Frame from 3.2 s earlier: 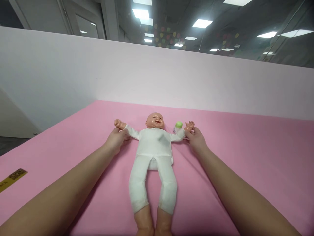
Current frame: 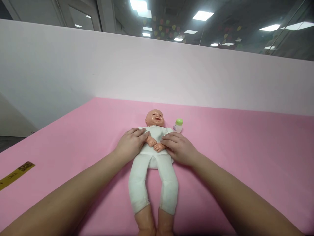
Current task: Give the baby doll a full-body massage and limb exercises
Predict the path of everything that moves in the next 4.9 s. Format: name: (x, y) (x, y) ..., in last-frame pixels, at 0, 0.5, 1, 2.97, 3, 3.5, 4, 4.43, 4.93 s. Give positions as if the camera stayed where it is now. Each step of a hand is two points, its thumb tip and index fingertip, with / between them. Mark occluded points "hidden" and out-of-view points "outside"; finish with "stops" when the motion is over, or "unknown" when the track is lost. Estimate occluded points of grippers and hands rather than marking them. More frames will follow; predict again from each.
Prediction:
left hand: (145, 141)/(151, 135) (126, 126)/(124, 124) (125, 127)/(123, 126) (133, 128)/(132, 125) (135, 129)/(134, 125) (143, 140)/(147, 138) (122, 124)/(119, 122) (122, 127)/(119, 121) outside/(142, 198)
right hand: (166, 147)/(160, 144) (187, 128)/(191, 123) (188, 130)/(193, 125) (183, 129)/(190, 120) (182, 129)/(188, 120) (165, 144)/(160, 142) (185, 128)/(190, 124) (185, 130)/(189, 125) (183, 129)/(187, 125)

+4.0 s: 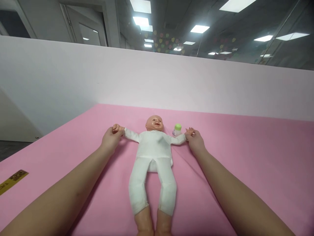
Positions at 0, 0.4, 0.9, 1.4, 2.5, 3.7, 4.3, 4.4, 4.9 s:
left hand: (124, 130)/(121, 128) (123, 133)/(120, 126) outside/(142, 204) unknown
right hand: (185, 134)/(190, 130) (185, 135)/(189, 131) (183, 135)/(187, 131) (183, 135)/(187, 131) (164, 146)/(160, 141) (171, 137)/(176, 128) (164, 145)/(157, 140) (166, 143)/(162, 137) (183, 136)/(188, 131)

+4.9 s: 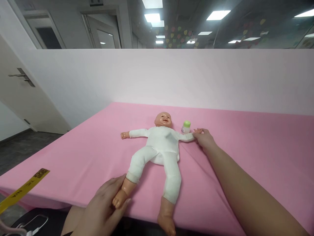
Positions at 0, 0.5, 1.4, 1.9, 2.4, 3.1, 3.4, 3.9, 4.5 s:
left hand: (126, 196)/(128, 177) (132, 186)/(135, 169) (152, 154)/(148, 141) (128, 197)/(129, 181) (133, 192)/(134, 175) (161, 153)/(160, 143) (156, 160)/(151, 146) (134, 207)/(134, 185) (146, 173)/(142, 158)

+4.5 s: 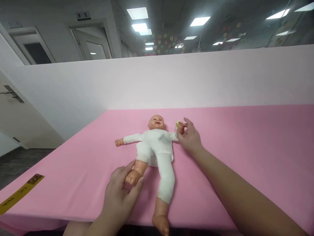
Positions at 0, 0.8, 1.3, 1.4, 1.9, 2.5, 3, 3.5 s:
left hand: (140, 177)/(136, 162) (144, 164)/(139, 153) (126, 204)/(125, 190) (126, 205)/(124, 191) (140, 170)/(137, 158) (142, 163)/(139, 153) unknown
right hand: (179, 132)/(184, 119) (170, 137)/(169, 127) (188, 135)/(192, 132) (188, 134)/(192, 131) (168, 137)/(165, 132) (169, 139)/(166, 133) (189, 132)/(195, 128) (186, 127)/(192, 120)

